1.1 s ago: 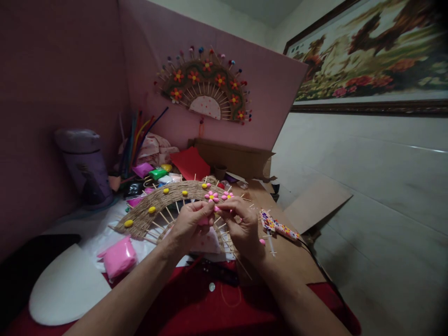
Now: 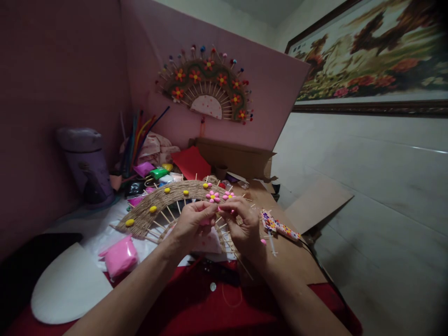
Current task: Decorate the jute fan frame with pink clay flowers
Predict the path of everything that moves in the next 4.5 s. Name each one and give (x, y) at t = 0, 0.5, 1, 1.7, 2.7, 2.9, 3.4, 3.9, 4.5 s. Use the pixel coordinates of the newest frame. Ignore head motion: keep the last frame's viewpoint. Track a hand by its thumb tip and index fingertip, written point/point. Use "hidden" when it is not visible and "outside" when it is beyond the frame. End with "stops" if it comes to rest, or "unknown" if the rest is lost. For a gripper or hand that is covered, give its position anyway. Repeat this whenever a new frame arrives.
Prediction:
pink clay petal: (219, 208) (217, 207) (218, 208) (214, 201) (206, 179) (206, 179) stops
left hand: (220, 204)/(215, 214) (218, 201)/(216, 212) (218, 201)/(215, 213) (217, 200)/(215, 202) (207, 178)/(206, 176) (207, 179)/(205, 177) (209, 180)/(207, 179) (210, 180)/(207, 179) (206, 184)/(208, 183)
right hand: (221, 211)/(218, 209) (222, 210)/(219, 208) (222, 211)/(219, 209) (234, 201)/(231, 198) (263, 182)/(259, 185) (261, 183)/(257, 186) (258, 185)/(254, 187) stops

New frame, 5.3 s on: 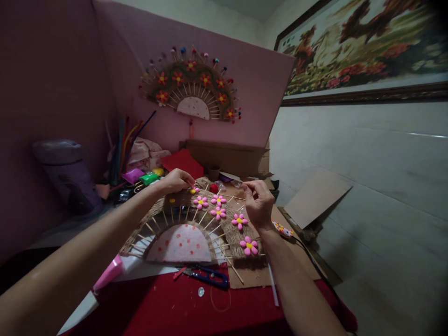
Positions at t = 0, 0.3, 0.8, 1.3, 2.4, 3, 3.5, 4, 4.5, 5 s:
left hand: (190, 187)/(195, 186) (197, 183)/(191, 186) (199, 181)/(189, 182) (197, 187)/(190, 185) (183, 184)/(192, 182) (183, 188)/(192, 186) (185, 185)/(193, 185) (186, 184)/(192, 186) (185, 182)/(191, 183) (182, 192)/(189, 191)
right hand: (246, 185)/(243, 187) (247, 184)/(244, 187) (246, 184)/(244, 186) (246, 185)/(243, 186) (246, 185)/(243, 186) (247, 185)/(243, 186) (246, 185)/(243, 186) (246, 185)/(243, 187) (237, 185)/(232, 186) (202, 190)/(192, 188)

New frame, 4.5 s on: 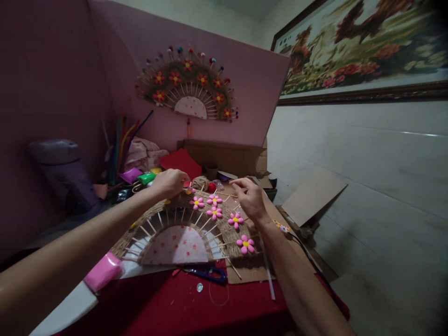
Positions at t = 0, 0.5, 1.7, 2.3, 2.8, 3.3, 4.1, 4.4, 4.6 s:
jute fan frame: (181, 212) (180, 212) (180, 212) (176, 214) (176, 214) (183, 206) (173, 202) stops
pink clay lump: hidden hidden hidden hidden (169, 241) (176, 229) (186, 213) (190, 220) (188, 221)
left hand: (183, 181)/(189, 182) (180, 191)/(187, 190) (179, 191)/(187, 187) (178, 188)/(176, 180) (181, 239)/(184, 237) (176, 247)/(181, 244) (193, 213)/(191, 203) (197, 220)/(194, 214) (197, 220)/(196, 220)
right hand: (234, 183)/(229, 185) (200, 189)/(190, 187) (197, 192)/(191, 190) (224, 180)/(212, 176) (222, 239)/(218, 243) (218, 244)/(216, 244) (194, 218)/(192, 212) (195, 224)/(192, 221) (197, 223)/(192, 224)

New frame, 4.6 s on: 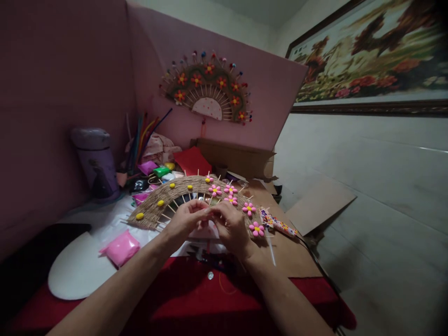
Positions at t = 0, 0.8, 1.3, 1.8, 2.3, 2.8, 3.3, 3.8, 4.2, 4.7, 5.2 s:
pink clay lump: (204, 211) (200, 214) (197, 215) (198, 224) stops
pink clay petal: hidden (207, 212) (213, 209) (211, 210) (209, 213) (208, 201) (206, 203) (210, 212) stops
left hand: (213, 211)/(210, 211) (210, 214)/(204, 212) (208, 203)/(206, 208) (212, 208)/(208, 218) (211, 213)/(208, 220) (208, 205)/(206, 204) (205, 204)/(205, 203) (210, 204)/(203, 222) (212, 209)/(209, 219) stops
right hand: (212, 214)/(208, 215) (209, 218)/(204, 216) (215, 209)/(212, 210) (215, 214)/(210, 214) (209, 216)/(207, 213) (218, 210)/(215, 194) (225, 213)/(215, 198) (212, 212)/(210, 210) (211, 215)/(209, 210) (211, 215)/(209, 216) (211, 214)/(212, 214)

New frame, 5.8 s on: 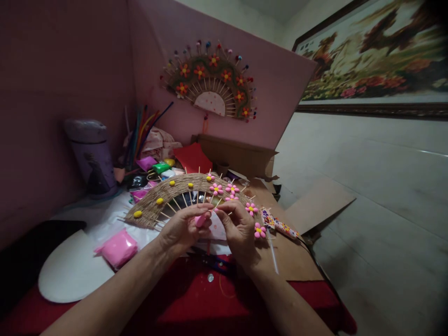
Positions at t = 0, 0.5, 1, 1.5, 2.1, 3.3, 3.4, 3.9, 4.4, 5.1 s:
pink clay petal: (216, 210) (213, 213) (213, 212) (213, 211) (212, 207) (206, 174) stops
left hand: (209, 210)/(212, 206) (213, 209)/(214, 219) (213, 210)/(208, 219) (213, 208)/(205, 221) (212, 206)/(209, 210) (204, 172)/(204, 171) (205, 173)/(205, 171) (205, 174)/(204, 173) (199, 171)/(203, 172) (202, 177)/(206, 179)
right hand: (218, 210)/(216, 213) (215, 215)/(212, 216) (214, 214)/(214, 209) (216, 213)/(214, 214) (225, 206)/(223, 206) (255, 196)/(253, 202) stops

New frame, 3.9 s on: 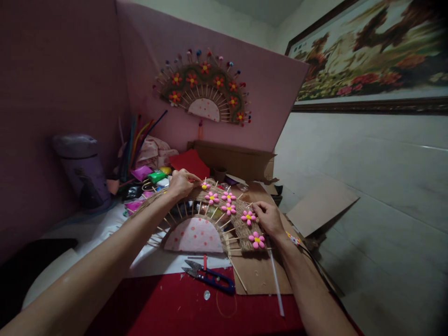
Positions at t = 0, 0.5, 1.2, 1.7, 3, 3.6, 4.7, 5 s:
jute fan frame: (196, 205) (196, 206) (196, 207) (196, 207) (186, 206) stops
left hand: (201, 182)/(200, 181) (194, 180)/(199, 180) (198, 185)/(202, 188) (197, 183)/(203, 183) (215, 218)/(213, 218) (216, 220)/(213, 222) (214, 215)/(215, 220) (217, 217)/(216, 229)
right hand: (252, 204)/(251, 210) (253, 204)/(251, 210) (252, 204)/(250, 210) (253, 204)/(250, 209) (213, 223)/(214, 226) (217, 227)/(215, 228) (226, 222)/(225, 224) (221, 228)/(221, 226)

